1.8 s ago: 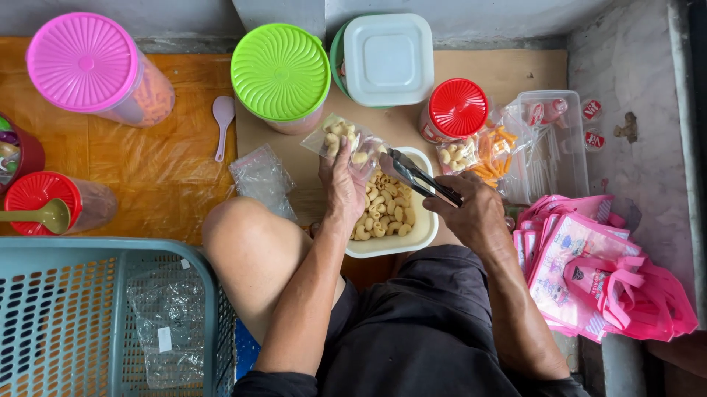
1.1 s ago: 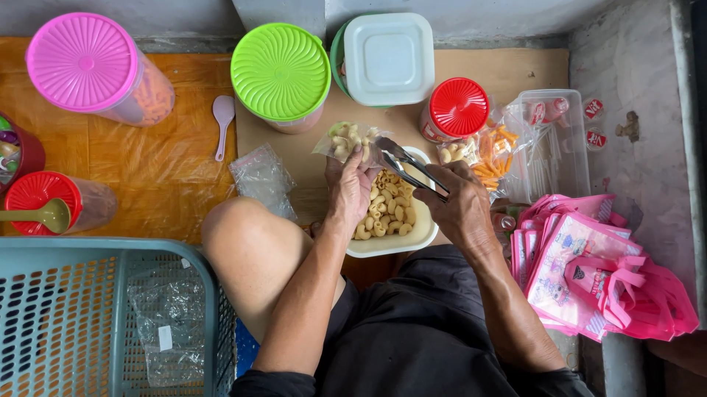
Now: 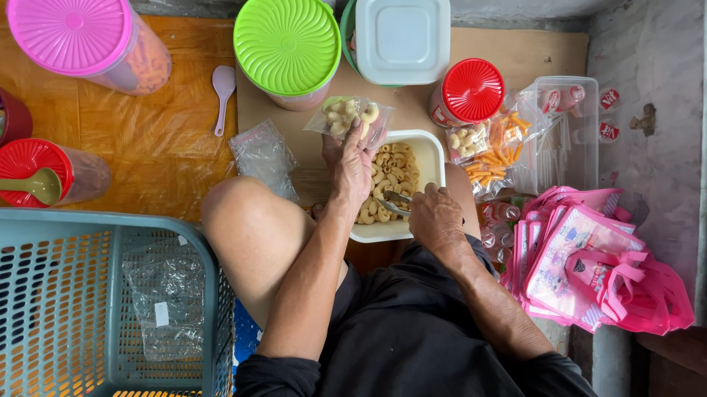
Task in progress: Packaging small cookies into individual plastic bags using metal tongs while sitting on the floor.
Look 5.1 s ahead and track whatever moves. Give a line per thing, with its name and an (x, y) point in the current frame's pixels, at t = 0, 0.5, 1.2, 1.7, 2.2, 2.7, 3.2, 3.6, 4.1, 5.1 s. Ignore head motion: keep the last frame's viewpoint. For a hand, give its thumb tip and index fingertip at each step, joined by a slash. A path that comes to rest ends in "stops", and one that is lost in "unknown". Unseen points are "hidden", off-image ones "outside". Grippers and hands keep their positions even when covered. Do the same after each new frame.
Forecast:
metal tongs with black grips: (400, 204) (414, 201) (399, 204) (419, 189) (396, 199) (383, 213) (387, 209) (380, 208) (419, 197) (391, 171)
left hand: (361, 116)/(341, 105) (361, 114)/(344, 104) (361, 113)/(342, 104) (360, 112)/(341, 103) (354, 112)/(334, 103) (357, 112)/(339, 103) (357, 109)/(338, 101) (357, 111)/(337, 102) (351, 109)/(339, 103) (350, 106)/(339, 103)
right hand: (417, 217)/(422, 211) (429, 218)/(436, 207) (414, 215)/(419, 208) (431, 210)/(437, 196) (418, 212)/(417, 209) (406, 211)/(404, 212) (411, 215)/(410, 213) (403, 212)/(403, 212) (443, 213)/(440, 204) (411, 184)/(416, 183)

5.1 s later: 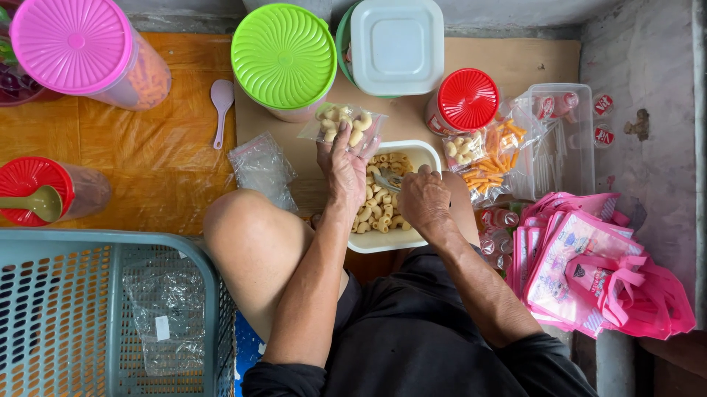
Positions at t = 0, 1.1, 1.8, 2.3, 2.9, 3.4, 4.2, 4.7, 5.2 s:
metal tongs with black grips: (390, 182) (437, 169) (450, 225) stops
small clear plastic bag of cookies: (344, 126) (351, 132) (412, 145) (460, 157) (462, 223) (454, 210) (458, 205) (454, 201) (451, 192)
left hand: (347, 120)/(337, 116) (348, 128)/(346, 123) (434, 145)/(402, 136) (437, 160)/(427, 152) (453, 206)/(459, 197) (465, 195)/(454, 187) (472, 189)/(452, 165) (472, 186)/(455, 163) (461, 174)/(445, 154)
right hand: (410, 194)/(415, 192) (443, 202)/(467, 171) (429, 177)/(435, 176) (509, 171)/(501, 177) (498, 193)/(500, 189) (485, 191)/(489, 184) (476, 188)/(486, 178) (470, 183)/(483, 174) (459, 177)/(472, 168)

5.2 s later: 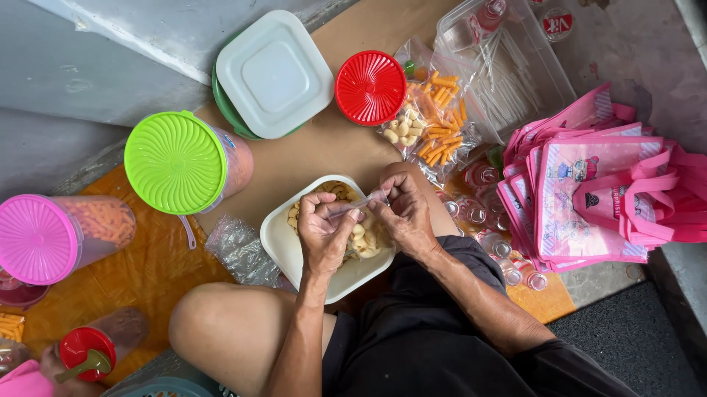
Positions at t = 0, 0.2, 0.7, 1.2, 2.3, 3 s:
small clear plastic bag of cookies: (363, 228) (360, 226) (362, 238) (359, 260) (365, 256) (402, 235)
left hand: (359, 212)/(336, 198) (352, 210)/(330, 197) (359, 229)/(337, 214) (358, 248)/(333, 231) (337, 246)/(312, 234) (329, 248)/(316, 242)
right hand: (371, 203)/(381, 186) (363, 205)/(374, 183) (363, 221)/(372, 196) (367, 239)/(375, 221) (380, 239)/(391, 226) (429, 214)/(416, 208)

